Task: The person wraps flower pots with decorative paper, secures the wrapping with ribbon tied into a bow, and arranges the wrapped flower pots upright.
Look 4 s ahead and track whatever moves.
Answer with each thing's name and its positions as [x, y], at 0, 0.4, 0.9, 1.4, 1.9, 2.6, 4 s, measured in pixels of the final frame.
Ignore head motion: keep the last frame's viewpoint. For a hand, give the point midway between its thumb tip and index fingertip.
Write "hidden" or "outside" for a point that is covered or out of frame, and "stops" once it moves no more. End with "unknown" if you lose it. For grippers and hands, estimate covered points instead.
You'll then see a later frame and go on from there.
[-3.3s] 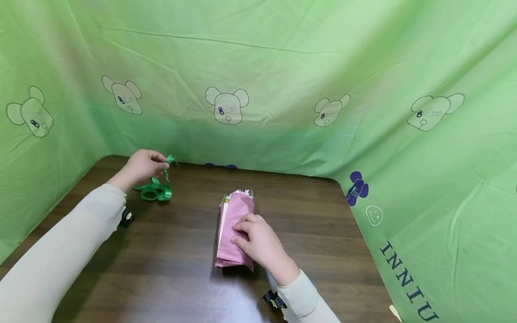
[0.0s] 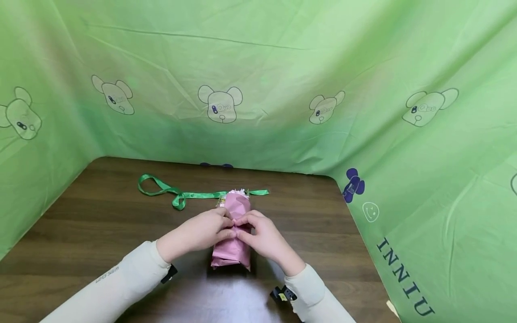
green satin ribbon: [179, 195] [179, 195] [180, 195] [180, 195] [206, 197] [217, 196] [216, 196]
right hand: [240, 230] [253, 210] [261, 192] [266, 194] [290, 194] [315, 212] [238, 232]

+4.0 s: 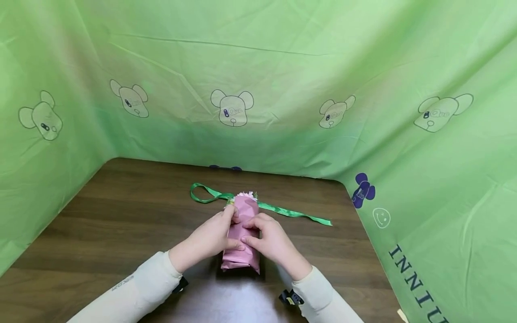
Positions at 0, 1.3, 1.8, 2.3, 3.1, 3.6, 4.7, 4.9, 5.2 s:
green satin ribbon: [226, 197] [220, 195] [215, 204] [215, 205] [300, 213] stops
flowers wrapped in pink paper: [242, 231] [241, 231] [241, 232] [240, 231] [241, 232] [242, 232] [240, 198] [239, 196] [237, 194]
left hand: [244, 235] [169, 179] [137, 200] [166, 200] [235, 235] [234, 236] [234, 202] [234, 199] [233, 194]
right hand: [247, 234] [245, 237] [245, 237] [245, 237] [245, 236] [257, 231] [252, 202] [248, 201] [246, 198]

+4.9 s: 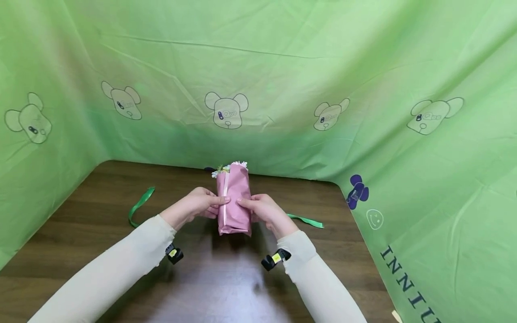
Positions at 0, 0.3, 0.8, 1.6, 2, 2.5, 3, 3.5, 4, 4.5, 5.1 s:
green satin ribbon: [299, 218] [299, 218] [299, 218] [299, 218] [299, 218] [209, 208] [210, 208] [209, 196] [223, 188] [235, 192] [235, 192]
left hand: [229, 202] [228, 197] [227, 201] [218, 198] [145, 201] [138, 217] [161, 183] [215, 151] [262, 153] [244, 175] [232, 197]
right hand: [243, 204] [241, 200] [240, 205] [230, 203] [227, 203] [226, 204] [226, 204] [223, 204] [221, 204] [224, 205] [228, 203]

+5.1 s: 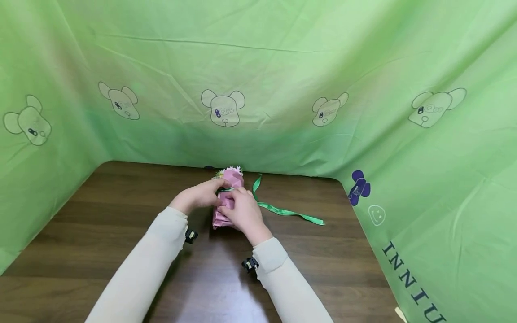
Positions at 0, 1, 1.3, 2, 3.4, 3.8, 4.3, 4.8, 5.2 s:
left hand: [231, 195] [234, 200] [236, 200] [236, 201] [240, 207] stops
right hand: [226, 202] [232, 202] [235, 204] [283, 203] [283, 159] [237, 144] [194, 151] [221, 149] [240, 183]

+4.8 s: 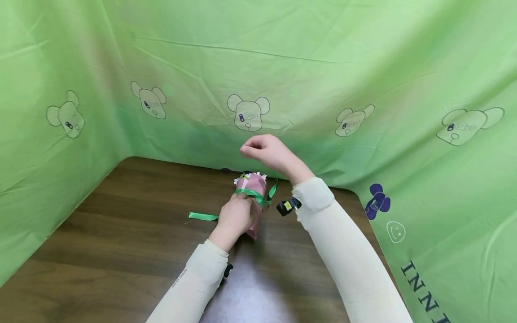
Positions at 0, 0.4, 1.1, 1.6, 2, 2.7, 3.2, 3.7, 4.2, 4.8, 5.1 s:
left hand: [257, 211] [255, 210] [243, 193] [238, 196] [237, 195] [241, 189] [244, 184] [245, 184] [247, 187] [248, 193] [249, 195]
right hand: [245, 153] [259, 188] [251, 197] [252, 196] [252, 198] [252, 200] [254, 196] [259, 193] [260, 194] [256, 200] [254, 205]

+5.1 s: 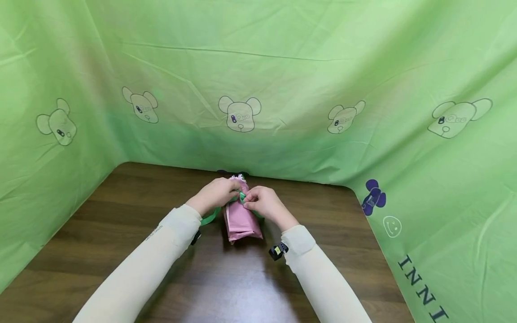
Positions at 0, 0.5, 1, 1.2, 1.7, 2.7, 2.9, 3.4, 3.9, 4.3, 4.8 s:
green satin ribbon: [242, 197] [246, 200] [246, 203] [249, 208] [248, 207] [249, 206] [250, 208] [249, 208] [248, 211] stops
flowers wrapped in pink paper: [240, 209] [242, 214] [241, 216] [245, 219] [244, 221] stops
left hand: [244, 196] [249, 203] [251, 207] [253, 209] [251, 213] [248, 212] [247, 212] [244, 209] [237, 211] [228, 215] [225, 215]
right hand: [249, 206] [253, 203] [256, 207] [256, 210] [252, 209] [263, 204] [263, 203] [269, 208] [276, 214] [280, 219] [282, 224]

